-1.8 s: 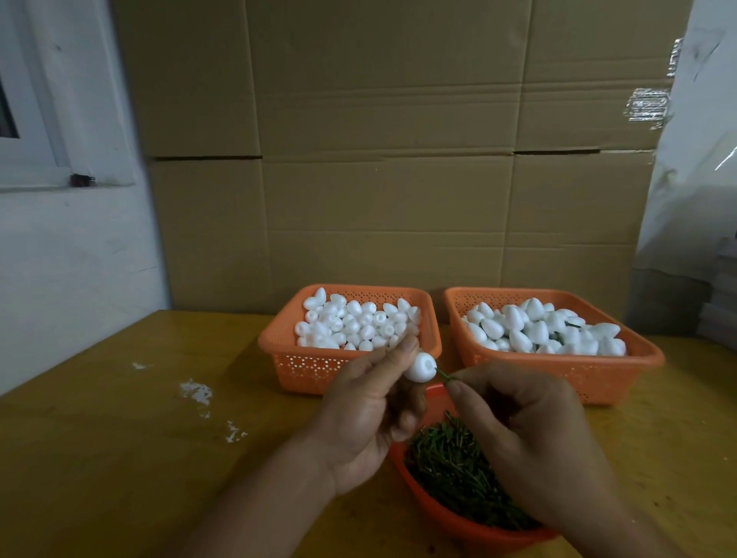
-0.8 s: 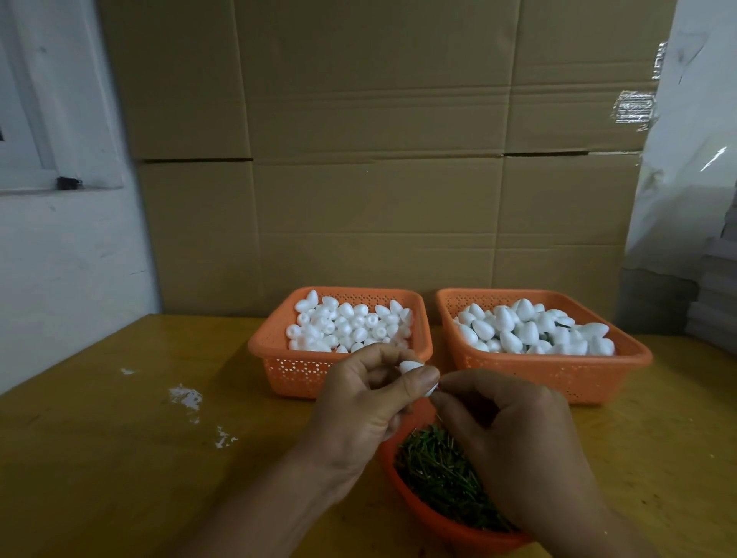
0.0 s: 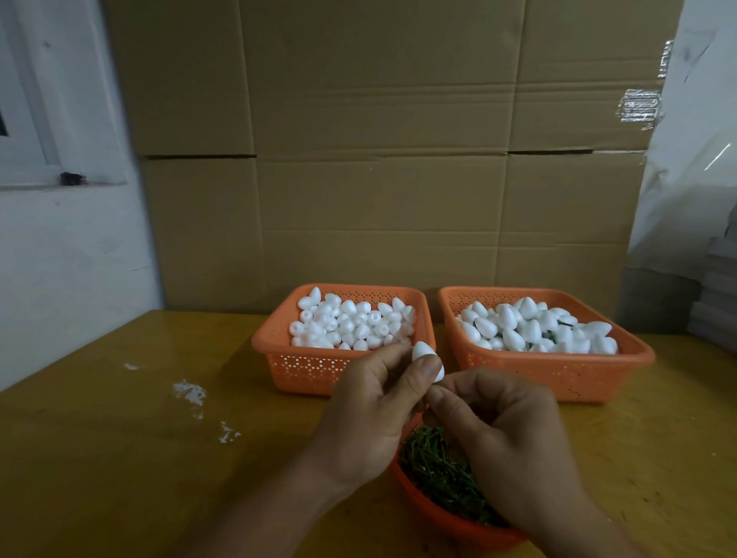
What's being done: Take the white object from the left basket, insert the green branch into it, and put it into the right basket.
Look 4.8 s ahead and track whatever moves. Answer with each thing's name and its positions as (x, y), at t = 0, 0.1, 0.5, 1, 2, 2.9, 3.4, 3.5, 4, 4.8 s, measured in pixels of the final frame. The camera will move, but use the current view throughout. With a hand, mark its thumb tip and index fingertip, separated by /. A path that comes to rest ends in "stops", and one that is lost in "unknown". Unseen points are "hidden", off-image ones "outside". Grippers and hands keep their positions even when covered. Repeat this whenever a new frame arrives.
white foam bud: (427, 359) (427, 359) (427, 359) (524, 307) (501, 321) stops
white foam bud: hidden hidden hidden hidden hidden hidden hidden hidden (363, 311) (435, 388)
left hand: (439, 357)/(442, 389) (443, 358)/(444, 390) (439, 359)/(451, 387) (441, 375)/(453, 408) (463, 409)/(452, 429) (313, 334)/(319, 321) (314, 335)/(315, 329) (316, 332)/(321, 331) (352, 324)/(374, 303) (441, 411)/(450, 370)
right hand: (425, 393)/(419, 398) (425, 390)/(420, 397) (431, 391)/(421, 402) (533, 322)/(529, 347) (523, 322)/(500, 311) (459, 402)/(449, 384) (448, 409)/(440, 390) (448, 410)/(442, 392) (447, 413)/(441, 394) (442, 479)/(448, 464)

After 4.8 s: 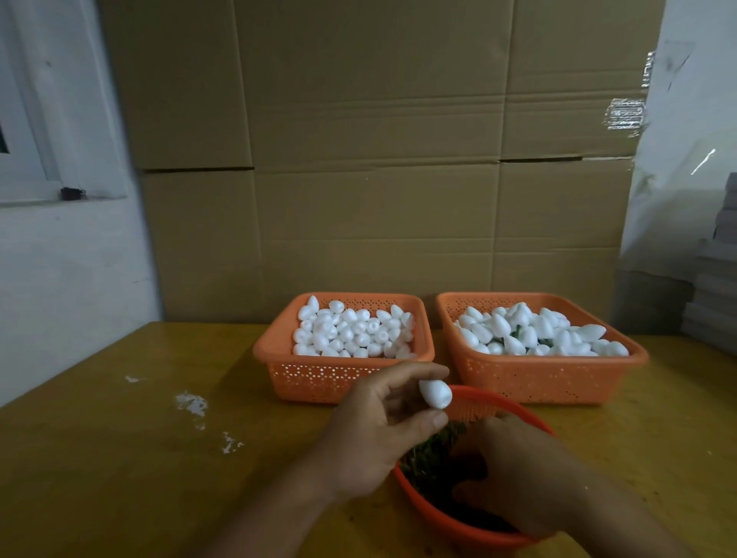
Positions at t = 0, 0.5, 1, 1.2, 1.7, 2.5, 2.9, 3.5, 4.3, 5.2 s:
white foam bud: (435, 394) (427, 388) (411, 387) (409, 389) (413, 393) (421, 375) (417, 373) (412, 372) (521, 309) hidden
short green stem: hidden hidden (448, 394) (442, 385) (432, 394) hidden hidden hidden (518, 326) hidden
left hand: (442, 415)/(449, 375) (436, 397)/(442, 381) (404, 370)/(423, 390) (402, 367)/(421, 390) (405, 367)/(426, 398) (425, 388)/(440, 382) (428, 378)/(432, 402) (426, 373)/(426, 404) (427, 387)/(420, 427) (431, 412)/(413, 427)
right hand: (444, 484)/(450, 469) (460, 439)/(457, 444) (456, 390)/(458, 394) (451, 396)/(452, 388) (437, 403)/(436, 396) (430, 403)/(427, 407) (422, 397)/(420, 410) (420, 401)/(415, 420) (528, 323)/(528, 336) (490, 377)/(466, 335)

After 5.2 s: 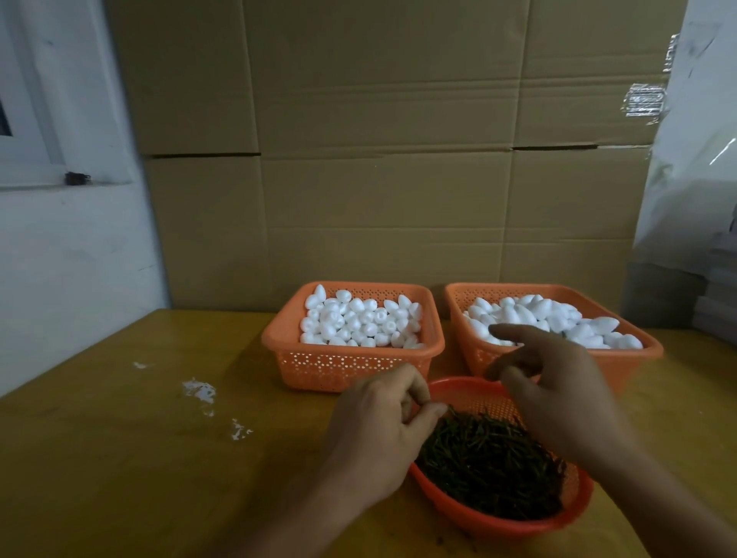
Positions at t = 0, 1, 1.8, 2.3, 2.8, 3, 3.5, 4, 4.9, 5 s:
white foam bud: hidden hidden (381, 305) (448, 375) (447, 374) (439, 367) (426, 370) (428, 378) (439, 375) (440, 373)
short green stem: hidden hidden hidden hidden hidden hidden (467, 373) (451, 378) hidden hidden
left hand: (445, 402)/(427, 417) (330, 334)/(334, 324) (379, 301)/(393, 301) (450, 384)/(463, 353) (450, 387)/(457, 361) (442, 369)/(453, 360) (422, 356)/(442, 375) (419, 353)/(445, 382) (447, 373)/(455, 379) (440, 381)/(455, 376)
right hand: (505, 368)/(480, 325) (474, 395)/(467, 343) (475, 409)/(459, 371) (456, 459)/(469, 452) (480, 453)/(478, 456) (471, 431)/(468, 433) (472, 370)/(477, 375) (466, 386)/(462, 380) (450, 398)/(455, 405) (449, 396)/(454, 404)

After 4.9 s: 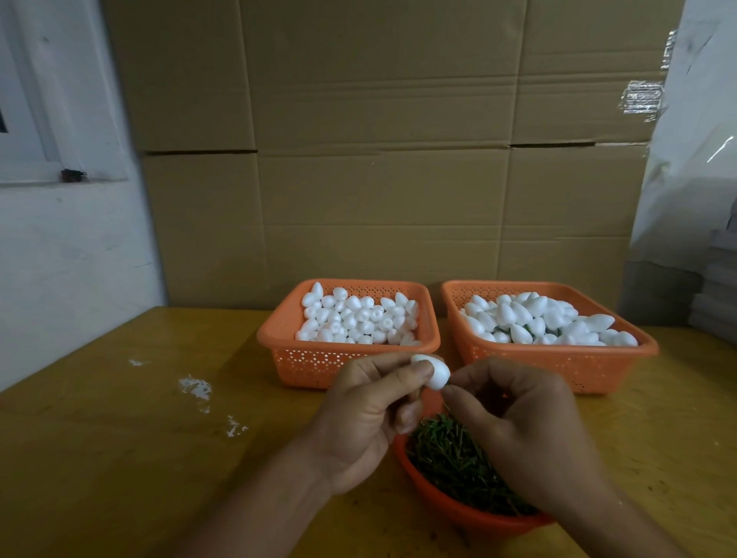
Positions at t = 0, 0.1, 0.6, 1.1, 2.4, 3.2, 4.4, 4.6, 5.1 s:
white foam bud: hidden hidden hidden hidden hidden hidden hidden (354, 294) (406, 336)
left hand: (439, 370)/(448, 375) (433, 377)/(448, 372) (437, 363)/(448, 375) (443, 366)/(451, 367) (457, 396)/(451, 414) (358, 297)/(363, 312) (330, 324)/(328, 312) (351, 298)/(354, 278) (408, 345)/(412, 332)
right hand: (443, 395)/(447, 401) (442, 392)/(446, 401) (437, 387)/(437, 398) (439, 385)/(436, 398) (560, 320)/(573, 324) (493, 392)/(467, 360) (473, 409)/(448, 380) (477, 413)/(449, 381) (468, 437)/(448, 428)

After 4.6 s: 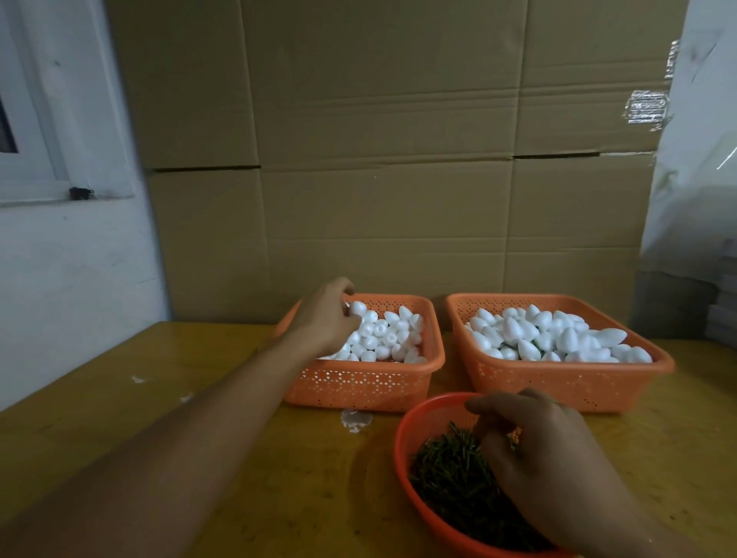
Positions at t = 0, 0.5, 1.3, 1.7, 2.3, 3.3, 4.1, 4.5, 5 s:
white foam bud: (357, 309) (407, 356) (468, 425) (446, 400) (425, 393) (439, 407) (440, 390) (435, 388) (445, 384)
left hand: (354, 314)/(356, 293) (411, 364)/(415, 351) (484, 443)/(484, 407) (443, 396)/(453, 358) (420, 371)/(435, 392) (451, 397)/(444, 402) (453, 392)/(456, 394) (452, 389)/(455, 398) (447, 386)/(458, 381)
right hand: (485, 436)/(455, 402) (475, 462)/(455, 452) (488, 468)/(475, 464) (474, 443)/(483, 461) (457, 415)/(456, 408) (450, 431)/(443, 425) (443, 419)/(441, 413) (438, 420)/(438, 421) (445, 411)/(443, 416)

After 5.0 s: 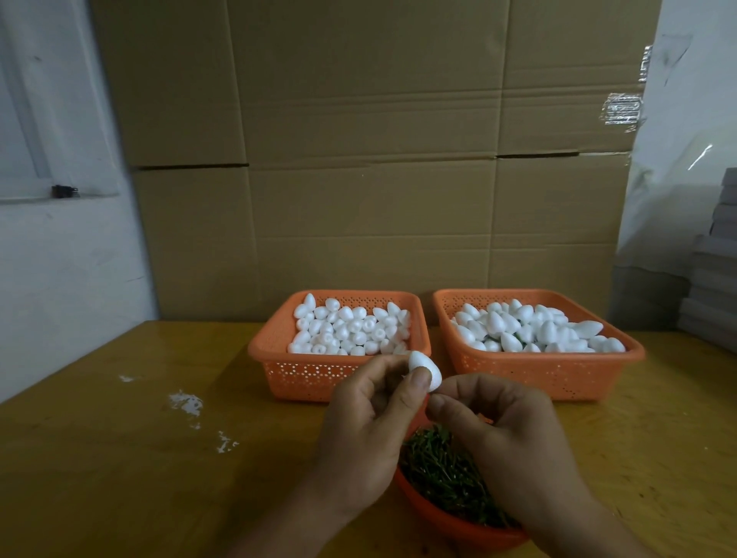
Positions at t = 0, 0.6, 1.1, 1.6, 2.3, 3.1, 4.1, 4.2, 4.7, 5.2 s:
white foam bud: (425, 370) (525, 302) (516, 308) stops
white foam bud: hidden hidden hidden hidden hidden hidden hidden hidden (421, 336) (427, 362)
left hand: (429, 374)/(440, 370) (439, 394)/(448, 395) (442, 406)/(448, 418) (441, 402)/(444, 415) (348, 304)/(358, 308) (362, 352)/(367, 311) (376, 328)/(379, 328) (384, 317)/(388, 317) (426, 342)/(429, 322) (427, 381)/(431, 345)
right hand: (428, 399)/(426, 403) (543, 314)/(529, 315) (539, 322)/(524, 326) (530, 316)/(517, 304) (453, 414)/(442, 386) (457, 414)/(448, 395) (450, 421)/(440, 404) (451, 423)/(442, 405) (450, 442)/(435, 427) (439, 474)/(447, 454)

